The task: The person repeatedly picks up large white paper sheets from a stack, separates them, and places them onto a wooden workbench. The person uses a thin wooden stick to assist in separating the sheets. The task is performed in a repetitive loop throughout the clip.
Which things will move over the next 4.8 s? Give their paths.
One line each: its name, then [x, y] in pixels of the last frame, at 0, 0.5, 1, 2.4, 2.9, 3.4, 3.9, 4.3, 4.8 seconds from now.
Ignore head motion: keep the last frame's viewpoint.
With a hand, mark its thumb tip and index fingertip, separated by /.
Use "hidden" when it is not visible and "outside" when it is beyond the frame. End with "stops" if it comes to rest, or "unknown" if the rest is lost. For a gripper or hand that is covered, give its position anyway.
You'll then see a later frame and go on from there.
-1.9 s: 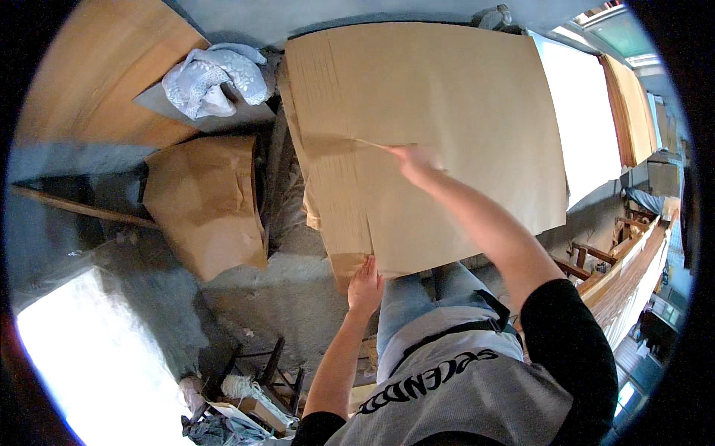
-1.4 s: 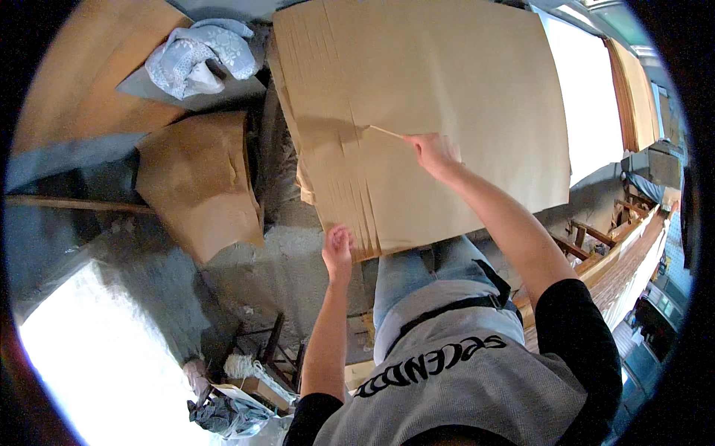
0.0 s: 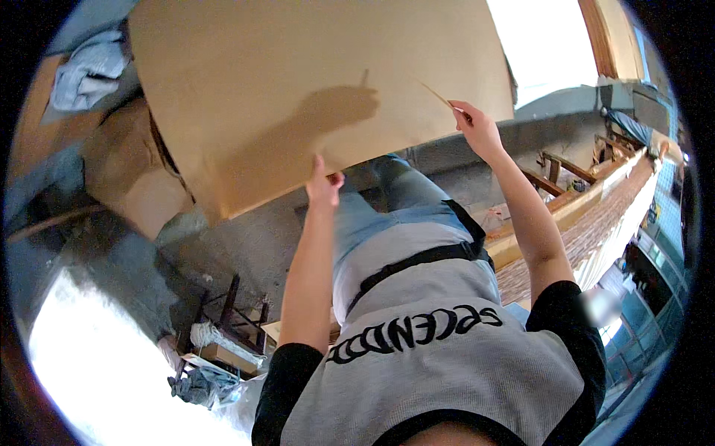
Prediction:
thin wooden stick: [450, 106] [473, 123] [514, 80] [524, 25] [261, 170] [318, 177] [498, 136] [491, 129] [512, 140]
bunch of brown paper sheets: [324, 67] [353, 66] [344, 46] [320, 46] [209, 61] [195, 134] [195, 144] [198, 161] [227, 168]
large white paper sheet: [542, 39] [542, 39] [542, 39] [544, 8] [361, 50] [329, 46] [345, 60] [336, 64] [356, 67]
left hand: [317, 157]/[328, 160] [309, 172]/[319, 175] [303, 175]/[313, 179] [330, 177]/[339, 181] [333, 174]/[342, 176] [329, 179]/[340, 181] [317, 183]/[328, 186] [323, 187]/[326, 190] [280, 200]/[294, 200]
right hand: [457, 115]/[453, 107] [482, 133]/[478, 127] [511, 86]/[513, 88] [522, 30]/[523, 33] [278, 175]/[271, 159] [332, 183]/[340, 180] [492, 122]/[486, 124] [488, 108]/[484, 113] [509, 118]/[507, 121]

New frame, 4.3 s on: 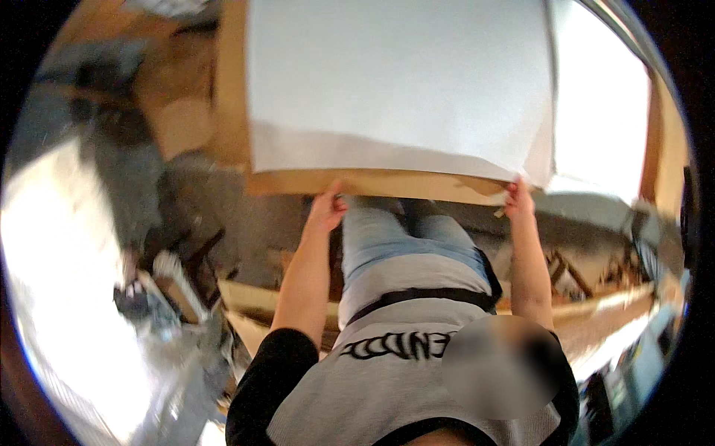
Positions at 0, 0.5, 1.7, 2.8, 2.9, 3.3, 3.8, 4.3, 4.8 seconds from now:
thin wooden stick: [514, 198] [529, 217] [494, 212] [513, 215] [548, 214] [609, 359] [618, 380] [636, 388] [619, 414]
bunch of brown paper sheets: [237, 106] [259, 125] [242, 78] [332, 11] outside [650, 348] hidden hidden hidden
large white paper sheet: [397, 78] [413, 88] [400, 96] [483, 106] [544, 130] hidden hidden hidden [640, 368]
left hand: [334, 181]/[336, 186] [291, 175]/[303, 181] [287, 173]/[294, 178] [261, 94]/[276, 80] [335, 16]/[343, 17] unknown
right hand: [519, 177]/[514, 181] [536, 195]/[532, 197] [493, 195]/[487, 205] [509, 212]/[497, 214] [536, 220]/[525, 219] [614, 352]/[616, 339] [623, 377]/[628, 366] [638, 390]/[644, 380] unknown

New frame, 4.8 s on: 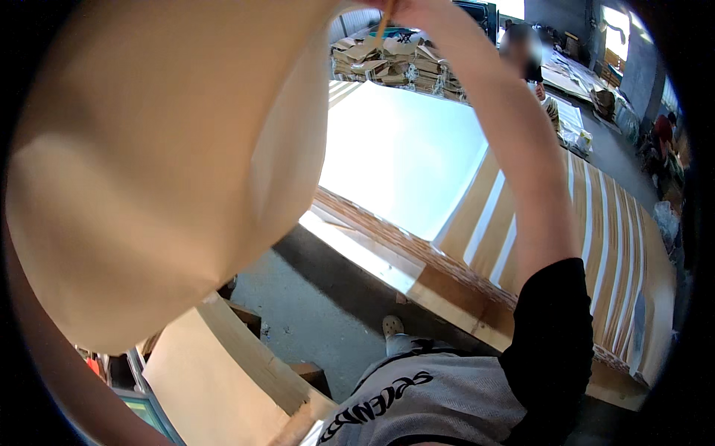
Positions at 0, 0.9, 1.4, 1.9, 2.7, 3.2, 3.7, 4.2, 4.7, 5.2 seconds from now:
thin wooden stick: [387, 13] [496, 215] [440, 270] [440, 268] [444, 273] [443, 277] [444, 275] [447, 259] [436, 265] [429, 272]
bunch of brown paper sheets: [156, 162] [297, 90] [319, 126] [316, 128] [310, 133] [308, 139] [309, 138] [309, 131] [316, 126] [325, 126]
large white paper sheet: [296, 134] [400, 127] [401, 158] [398, 163] [388, 170] [388, 171] [382, 176] [386, 178] [390, 176] [408, 179]
right hand: outside [485, 197]/[495, 200] [444, 256]/[447, 260] [440, 257]/[445, 259] [448, 258]/[451, 260] [450, 259]/[453, 264] [448, 260]/[451, 264] [437, 253]/[441, 256] [437, 255]/[429, 262] [431, 260]/[422, 265]

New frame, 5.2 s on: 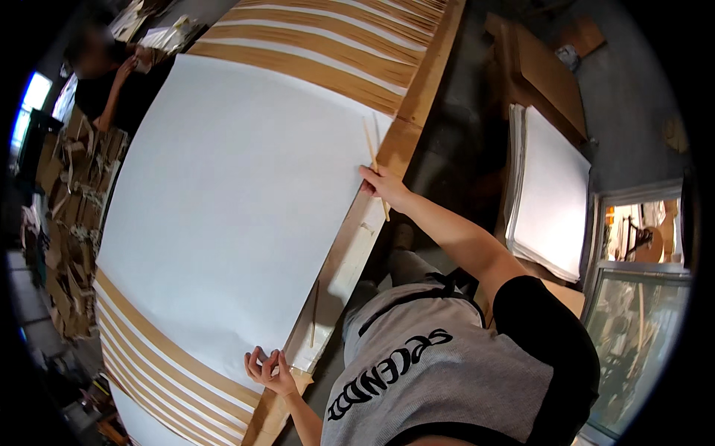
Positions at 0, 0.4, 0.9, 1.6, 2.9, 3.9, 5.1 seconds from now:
thin wooden stick: [377, 169] [402, 152] [427, 158] [517, 119] [544, 61] [550, 66] [552, 70]
large white paper sheet: [240, 206] [233, 188] [233, 188] hidden hidden hidden hidden
left hand: [279, 355]/[278, 358] [269, 360]/[267, 360] [272, 315]/[257, 319] [467, 68]/[467, 74] [518, 36]/[516, 38] [515, 31]/[519, 35] [522, 29]/[516, 36]
right hand: [362, 167]/[365, 181] [405, 152]/[404, 162] [427, 155]/[424, 159] [517, 118]/[515, 119] [545, 62]/[545, 62] [549, 66]/[550, 67] [551, 69]/[551, 71]

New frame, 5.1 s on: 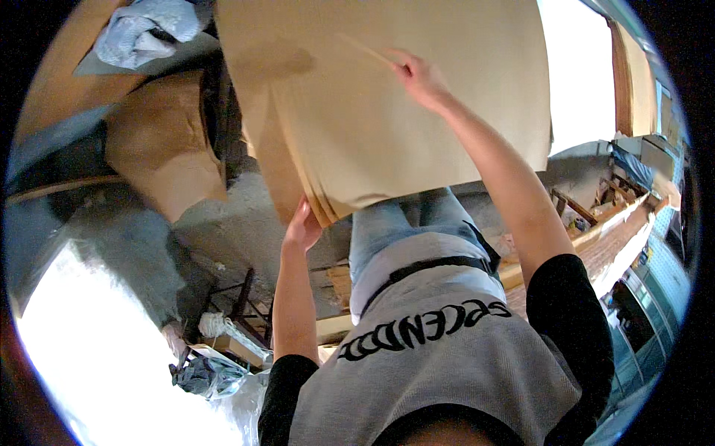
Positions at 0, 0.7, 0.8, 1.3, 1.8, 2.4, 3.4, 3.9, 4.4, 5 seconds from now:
thin wooden stick: [385, 59] [513, 184] [515, 181] [552, 161] [552, 136] [581, 106] [415, 190] [526, 167] [533, 160] [542, 167]
bunch of brown paper sheets: [413, 89] [409, 106] [410, 105] [414, 78] [415, 76] [402, 66] [276, 147] [257, 132] [269, 147] [287, 154]
large white paper sheet: [579, 72] [579, 72] [579, 72] [579, 72] [579, 72] [583, 81] [426, 81] [415, 87] [411, 80] [431, 90]
left hand: [310, 204]/[322, 188] [370, 195]/[376, 196] [368, 197]/[374, 198] [355, 197]/[357, 198] [361, 200]/[362, 201] [383, 189]/[385, 191] [395, 194]/[402, 197] [379, 195]/[387, 196] [376, 206]/[382, 204] [347, 205]/[351, 204]
right hand: [401, 67]/[393, 60] [504, 186]/[500, 191] [508, 179]/[502, 184] [545, 161]/[540, 165] [547, 132]/[546, 134] [578, 108]/[571, 103] [433, 186]/[433, 190] [521, 159]/[517, 159] [527, 146]/[524, 150] [539, 155]/[535, 156]

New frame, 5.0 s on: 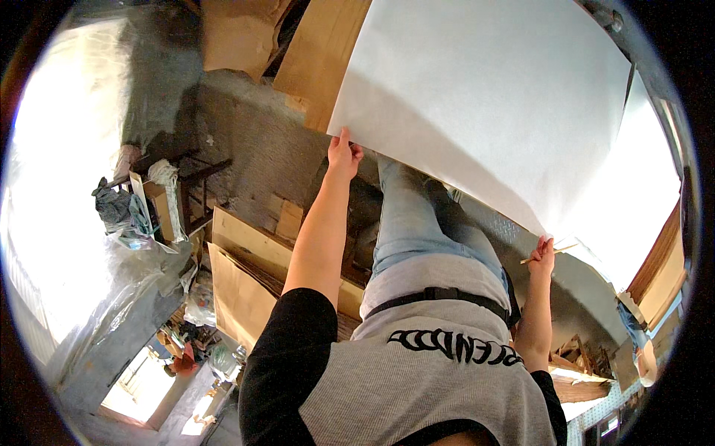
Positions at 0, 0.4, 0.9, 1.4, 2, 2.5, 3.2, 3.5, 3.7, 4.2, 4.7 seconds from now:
thin wooden stick: [547, 253] [539, 266] [517, 242] [509, 243] [522, 257] [526, 429] outside outside outside outside [512, 433]
bunch of brown paper sheets: [333, 67] [335, 66] [351, 20] [371, 15] outside [593, 430] [597, 445] hidden hidden outside outside
large white paper sheet: [492, 100] [485, 106] [480, 93] [499, 98] [583, 146] hidden hidden hidden outside outside [518, 445]
left hand: [344, 128]/[348, 133] [348, 130]/[352, 135] [356, 132]/[362, 139] [333, 129]/[339, 137] outside unknown
right hand: [552, 240]/[547, 238] [544, 250]/[539, 247] [515, 230]/[504, 231] [507, 231]/[499, 233] [544, 253]/[536, 251] [546, 433]/[546, 425] outside outside outside outside [512, 435]/[505, 432]

